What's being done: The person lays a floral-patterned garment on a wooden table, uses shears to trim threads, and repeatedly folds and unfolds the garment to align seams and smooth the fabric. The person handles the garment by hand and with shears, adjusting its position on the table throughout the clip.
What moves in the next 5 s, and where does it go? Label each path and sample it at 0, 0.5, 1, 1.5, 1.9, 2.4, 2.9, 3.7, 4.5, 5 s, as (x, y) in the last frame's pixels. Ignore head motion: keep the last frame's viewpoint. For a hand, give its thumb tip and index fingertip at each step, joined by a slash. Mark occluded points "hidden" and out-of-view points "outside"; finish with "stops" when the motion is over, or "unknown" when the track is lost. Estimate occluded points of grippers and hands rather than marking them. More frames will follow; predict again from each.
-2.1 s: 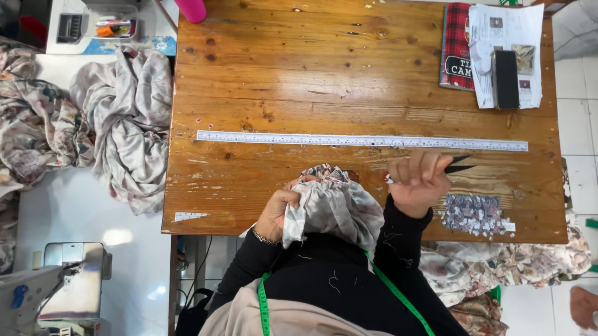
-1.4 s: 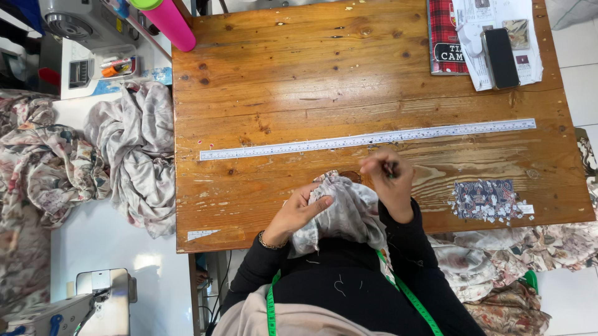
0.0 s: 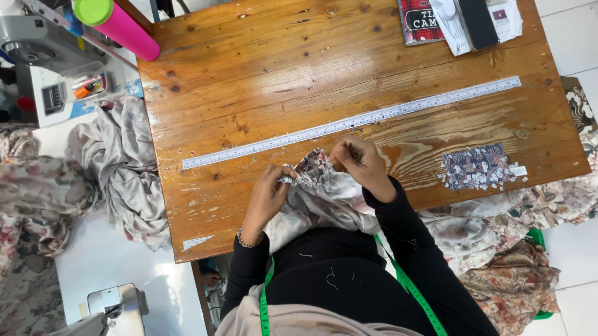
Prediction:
floral-patterned garment: (320, 201) (319, 206) (319, 207) (315, 213) (322, 206) (317, 206) (322, 207) (298, 196) (264, 324) outside
red and green thread shears: (355, 153) (346, 169) (411, 160) (336, 176) (353, 160) (346, 170) (431, 134) (417, 138) stops
left hand: (287, 183)/(291, 175) (313, 193)/(314, 186) (314, 204)/(311, 194) (308, 202)/(307, 196) (299, 197)/(300, 191) (297, 189)/(301, 184) (309, 196)/(304, 207) (272, 197)/(266, 192) (235, 326)/(221, 321) outside
right hand: (331, 160)/(332, 161) (323, 178)/(324, 176) (353, 183)/(348, 178) (322, 176)/(325, 174) (332, 166)/(332, 163) (323, 173)/(323, 170) (402, 144)/(391, 150) (310, 183)/(312, 151) (284, 331)/(275, 312) (349, 281)/(362, 282)

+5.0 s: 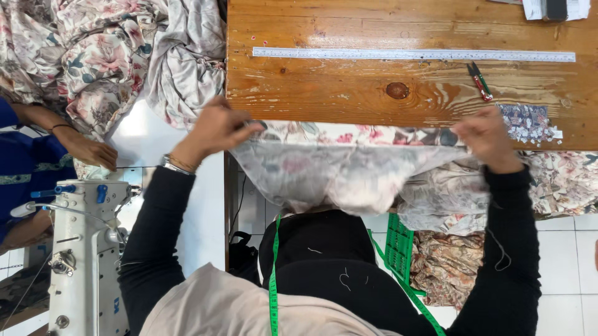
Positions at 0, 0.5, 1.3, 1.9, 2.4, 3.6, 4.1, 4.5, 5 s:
floral-patterned garment: (346, 163) (369, 186) (373, 73) (373, 55) (369, 62) (395, 53) (369, 80) (370, 27) (370, 26)
left hand: (273, 138)/(259, 132) (326, 182)/(331, 174) (357, 59)/(353, 35) (358, 18)/(359, 6) (361, 32)/(355, 30) (367, 38)/(371, 33) (352, 105)/(350, 84) (349, 1)/outside (344, 10)/outside
right hand: (443, 131)/(449, 140) (455, 129)/(466, 125) (405, 65)/(409, 54) outside (379, 11)/(376, 17) (434, 7)/outside (386, 109)/(386, 84) outside (388, 4)/outside

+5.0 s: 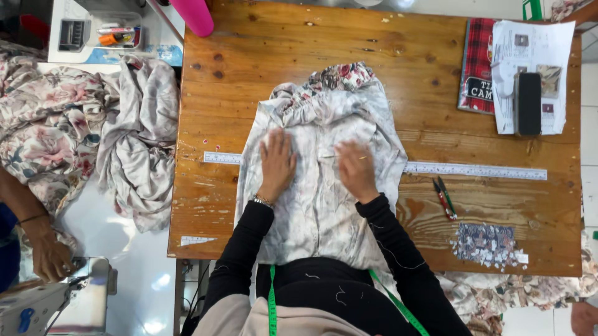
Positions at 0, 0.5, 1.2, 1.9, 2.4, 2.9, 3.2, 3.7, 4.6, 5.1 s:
floral-patterned garment: (320, 173) (324, 163) (322, 164) (321, 165) (325, 175) (327, 195) (322, 208) (316, 205) (326, 172) (325, 170)
left hand: (294, 149)/(286, 126) (304, 132)/(301, 113) (274, 179)/(272, 160) (277, 162)/(272, 138) (279, 219)/(265, 193) (237, 272)/(251, 258) (230, 281)/(247, 275) (242, 223)/(233, 210) (291, 254)/(289, 223) (328, 221)/(330, 209)
right hand: (339, 154)/(334, 140) (452, 84)/(453, 92) (355, 184)/(362, 160) (359, 167)/(370, 146) (366, 214)/(379, 191) (381, 280)/(372, 257) (372, 299)/(372, 277) (398, 235)/(408, 219) (368, 254)/(369, 226) (346, 212)/(351, 211)

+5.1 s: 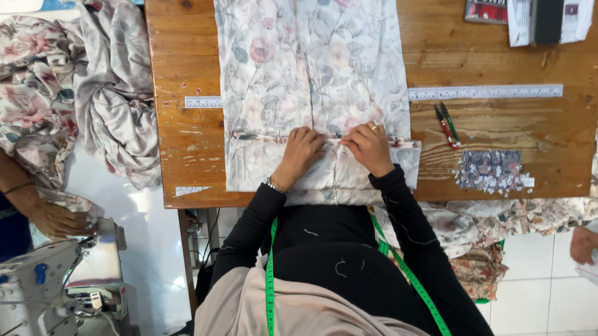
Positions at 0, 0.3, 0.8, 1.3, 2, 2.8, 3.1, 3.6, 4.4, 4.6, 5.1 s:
floral-patterned garment: (316, 98) (315, 96) (316, 111) (317, 116) (316, 119) (314, 120) (303, 103) (305, 102) (304, 101) (303, 99) (301, 91)
left hand: (323, 153)/(324, 140) (326, 186)/(328, 180) (320, 198)/(331, 183) (333, 199)/(320, 153) (334, 206)/(319, 153) (324, 213)/(315, 157) (290, 164)/(279, 106) (294, 195)/(292, 181) (290, 194)/(288, 184) stops
right hand: (341, 142)/(345, 140) (351, 153)/(350, 152) (324, 104)/(318, 82) (331, 184)/(334, 176) (325, 177)/(330, 174) (327, 171)/(330, 164) (308, 140)/(309, 109) (291, 159)/(295, 156) (291, 163)/(296, 160) (291, 151)/(294, 154) (289, 167)/(293, 164)

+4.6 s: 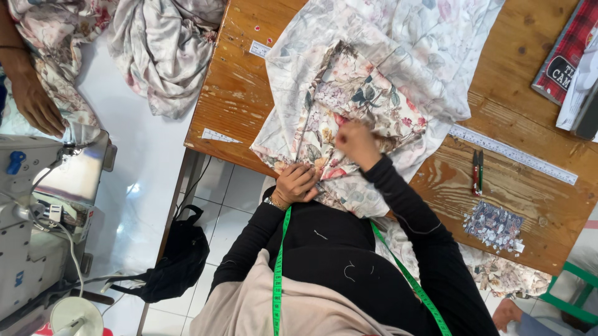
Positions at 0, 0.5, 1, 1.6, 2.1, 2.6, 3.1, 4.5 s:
floral-patterned garment: (369, 98) (371, 89) (367, 103) (368, 109) (369, 103) (353, 115) (358, 106) (364, 110)
left hand: (316, 184)/(319, 171) (315, 186)/(317, 174) (313, 187)/(319, 175) (316, 189)/(316, 182) (307, 203)/(311, 197) (324, 193)/(329, 141) (312, 206)/(330, 179) (345, 186)/(345, 139)
right hand: (332, 142)/(335, 146) (324, 156)/(330, 155) (321, 153)/(326, 153) (319, 163)/(324, 162) (373, 139)/(382, 110) (361, 160)/(362, 147) (354, 182)/(354, 187) (344, 165)/(346, 162)

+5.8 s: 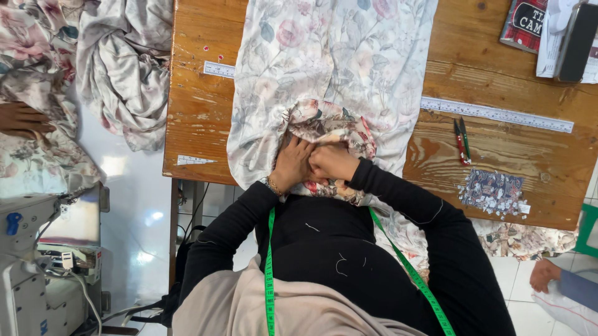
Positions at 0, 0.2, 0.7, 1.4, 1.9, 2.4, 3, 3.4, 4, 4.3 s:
floral-patterned garment: (329, 98) (328, 102) (339, 77) (335, 62) (335, 75) (335, 79) (333, 82) (331, 84) (331, 88) (338, 77)
left hand: (325, 187)/(317, 135) (323, 184)/(313, 131) (326, 94)/(329, 88) (324, 161)/(330, 109) (320, 164)/(319, 108) (321, 168)/(316, 108) (324, 168)/(314, 107) (322, 169)/(316, 107) (319, 175)/(314, 109) (324, 95)/(325, 89)
right hand: (320, 162)/(323, 159) (321, 141)/(323, 139) (347, 91)/(346, 81) (338, 80)/(338, 67) (328, 121)/(328, 117) (326, 136)/(328, 130) (324, 131)/(326, 129) (324, 137)/(326, 133) (329, 124)/(331, 120) (339, 154)/(337, 105)

